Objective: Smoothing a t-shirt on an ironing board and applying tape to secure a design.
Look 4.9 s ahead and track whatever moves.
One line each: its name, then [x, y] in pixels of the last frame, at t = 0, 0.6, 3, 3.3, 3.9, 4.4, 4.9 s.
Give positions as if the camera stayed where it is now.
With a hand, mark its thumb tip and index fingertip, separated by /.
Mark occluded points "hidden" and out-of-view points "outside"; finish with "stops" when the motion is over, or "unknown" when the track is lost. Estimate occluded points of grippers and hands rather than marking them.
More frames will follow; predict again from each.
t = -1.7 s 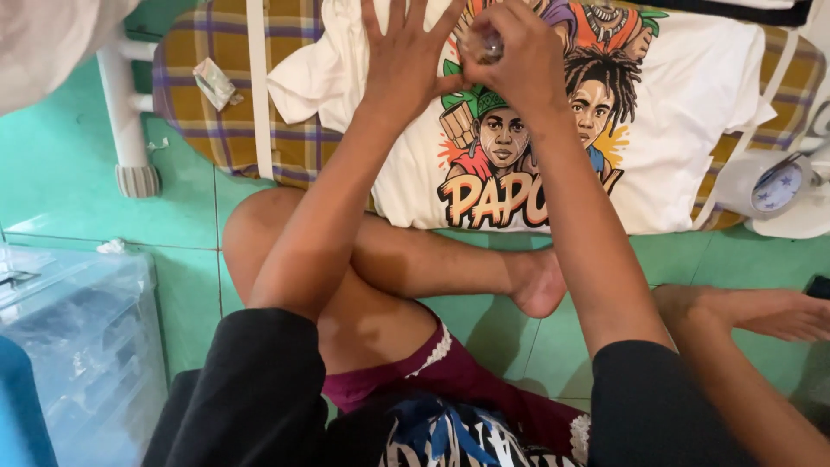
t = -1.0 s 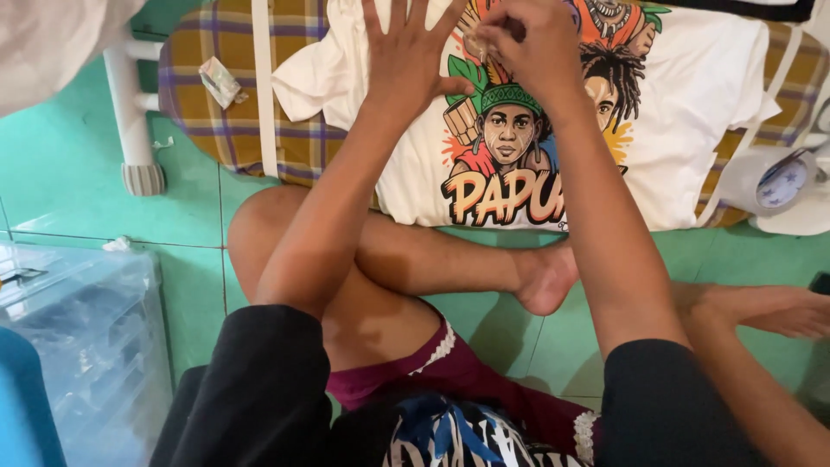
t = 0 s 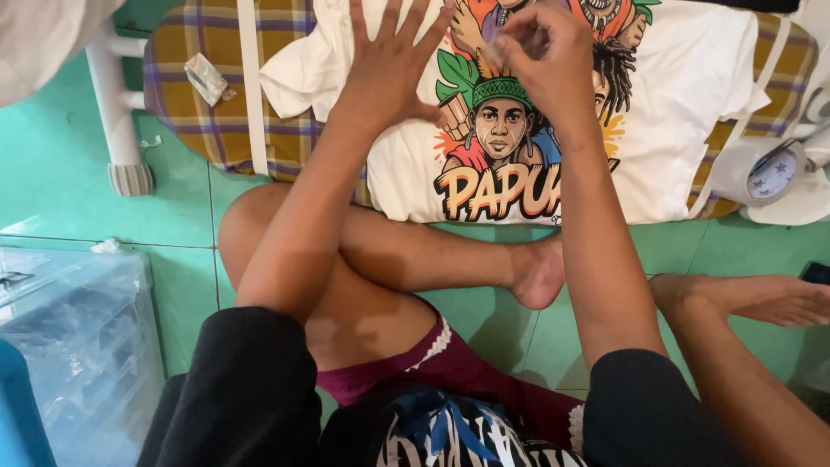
piece of clear tape: [495, 54] [469, 74] hidden hidden [455, 39] [531, 51] [600, 61]
left hand: [450, 118]/[451, 3] [453, 106]/outside [507, 114]/[501, 8] [477, 121]/[481, 7] [432, 128]/[430, 10] [470, 98]/[451, 5] [504, 180]/[519, 63]
right hand: [498, 37]/[502, 36] [458, 72]/[461, 61] unknown

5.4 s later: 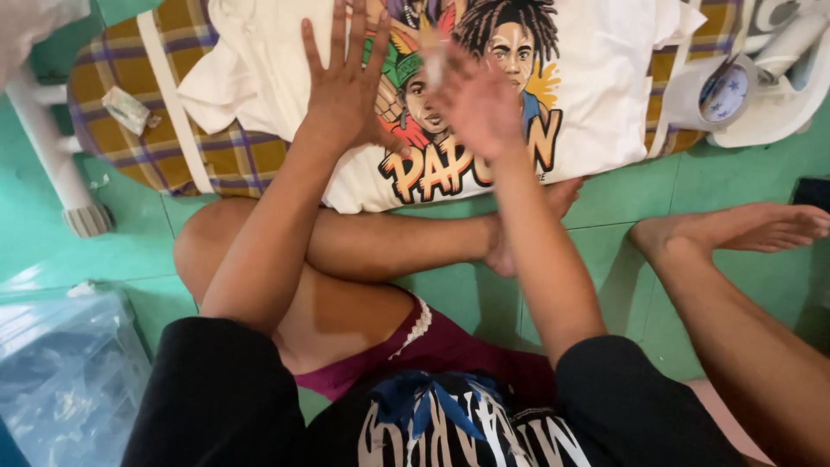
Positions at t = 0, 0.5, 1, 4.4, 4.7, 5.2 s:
piece of clear tape: [434, 62] [561, 50] [400, 115] outside outside outside
left hand: [408, 151]/[384, 12] [398, 151]/[387, 13] [384, 140]/[378, 20] [443, 37]/outside [484, 54]/[490, 16] [469, 57]/[476, 9]
right hand: [498, 52]/[448, 44] [608, 62]/[582, 37] [452, 112]/[413, 102] outside outside outside

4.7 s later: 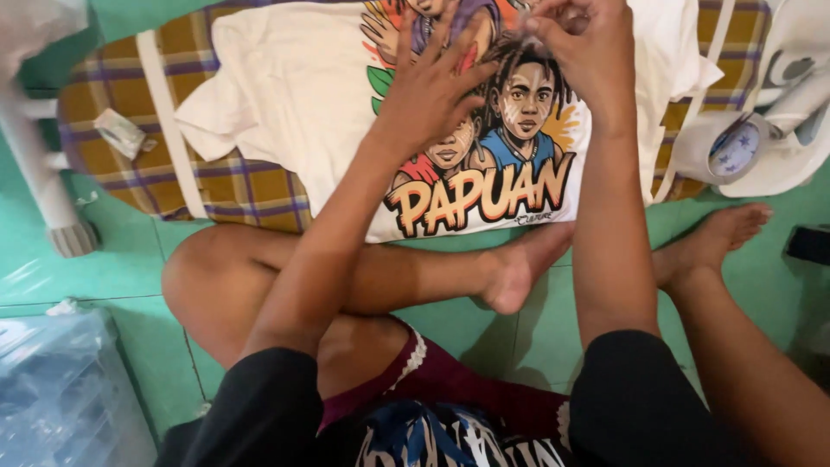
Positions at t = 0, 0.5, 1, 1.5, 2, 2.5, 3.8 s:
piece of clear tape: [532, 36] [504, 36] [502, 32] [491, 51] [550, 43] [507, 31] [597, 41]
left hand: [492, 100]/[501, 63] [476, 99]/[487, 56] [481, 96]/[473, 47] [481, 98]/[472, 46] [482, 95]/[472, 16] [478, 95]/[480, 45] [484, 92]/[488, 29]
right hand: [527, 17]/[537, 19] [483, 37]/[493, 33] [487, 47]/[496, 28] [496, 27]/[497, 30] [562, 14]/[578, 4] [485, 43]/[497, 25] [610, 7]/[630, 6]

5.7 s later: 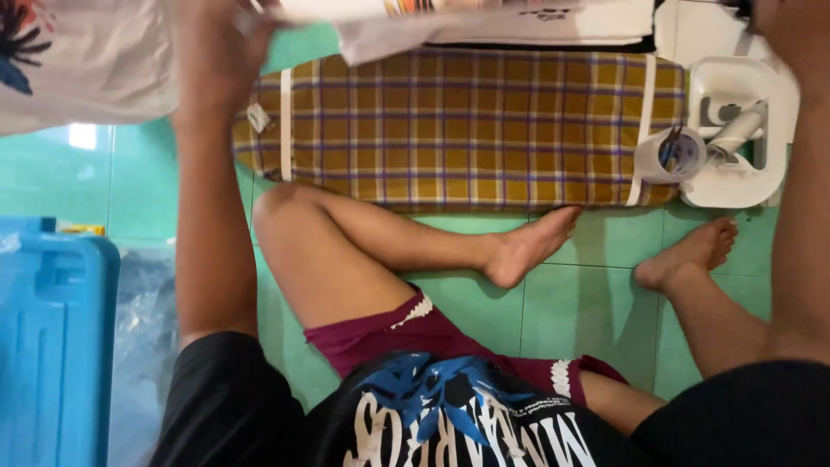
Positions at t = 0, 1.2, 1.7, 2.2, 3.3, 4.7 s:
white printed t-shirt: [434, 16] [439, 140] stops
piece of clear tape: hidden [540, 127] [537, 119] [492, 158] [498, 160] [504, 149]
left hand: [302, 80]/[301, 63] [436, 189]/[436, 118] [430, 195]/[437, 110] [481, 176]/[480, 126] [486, 187]/[489, 132] [480, 187]/[491, 128]
right hand: [711, 7]/outside [534, 103]/[551, 100] [547, 116]/[540, 114] [498, 153]/[490, 145] [501, 157]/[498, 156] [507, 140]/[510, 142]

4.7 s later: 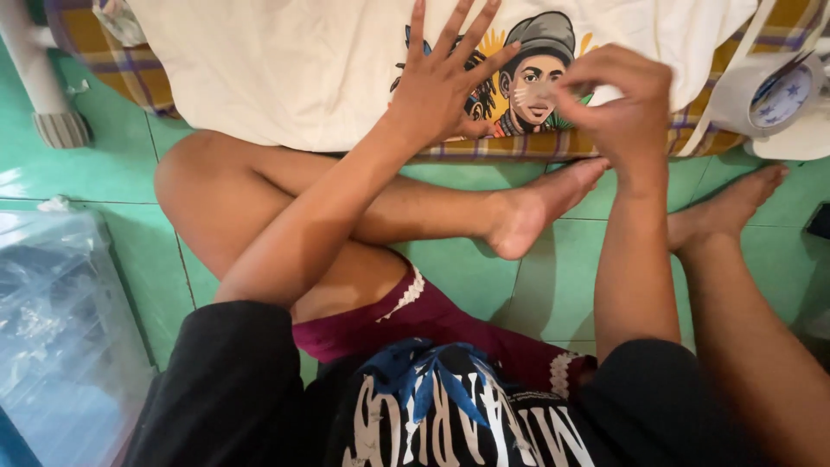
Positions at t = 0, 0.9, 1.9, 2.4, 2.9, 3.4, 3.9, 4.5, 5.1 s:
white printed t-shirt: [441, 67] [441, 67] [476, 15] [556, 95] [489, 24] [498, 33] [488, 46] stops
piece of clear tape: [545, 96] [499, 22] hidden hidden hidden hidden hidden hidden [648, 56]
left hand: [493, 134]/[525, 40] [424, 129]/outside [311, 117]/[311, 110] [43, 195]/[96, 172] unknown
right hand: [552, 80]/[557, 87] [560, 27]/[533, 16] [637, 122]/[651, 110] outside [824, 98]/[807, 119] outside outside outside [678, 34]/[649, 2]

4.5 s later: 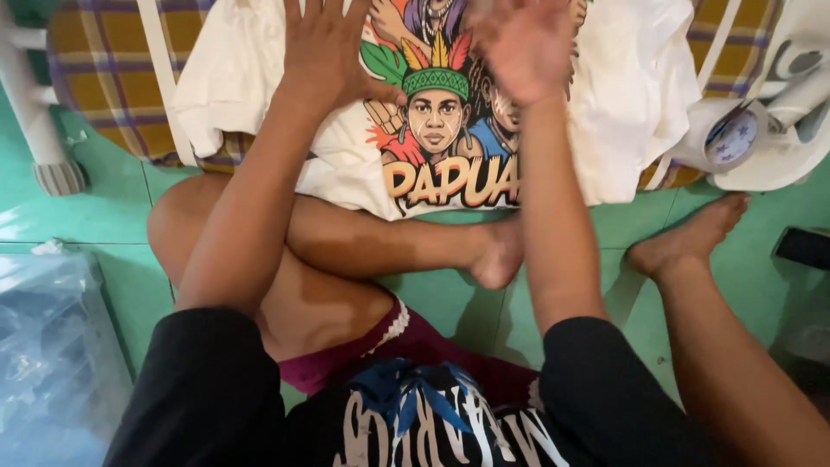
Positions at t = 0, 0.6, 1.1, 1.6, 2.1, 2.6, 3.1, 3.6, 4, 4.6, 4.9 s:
white printed t-shirt: [460, 97] [460, 97] [460, 97] [460, 97] [460, 97] [460, 97] [465, 114] [466, 162] [475, 96] [469, 92] [480, 152]
piece of clear tape: hidden [603, 135] [435, 115] [531, 85] hidden hidden hidden hidden hidden hidden hidden
right hand: outside [625, 122]/[603, 89] [477, 115]/[466, 72] [555, 83]/[538, 64] unknown

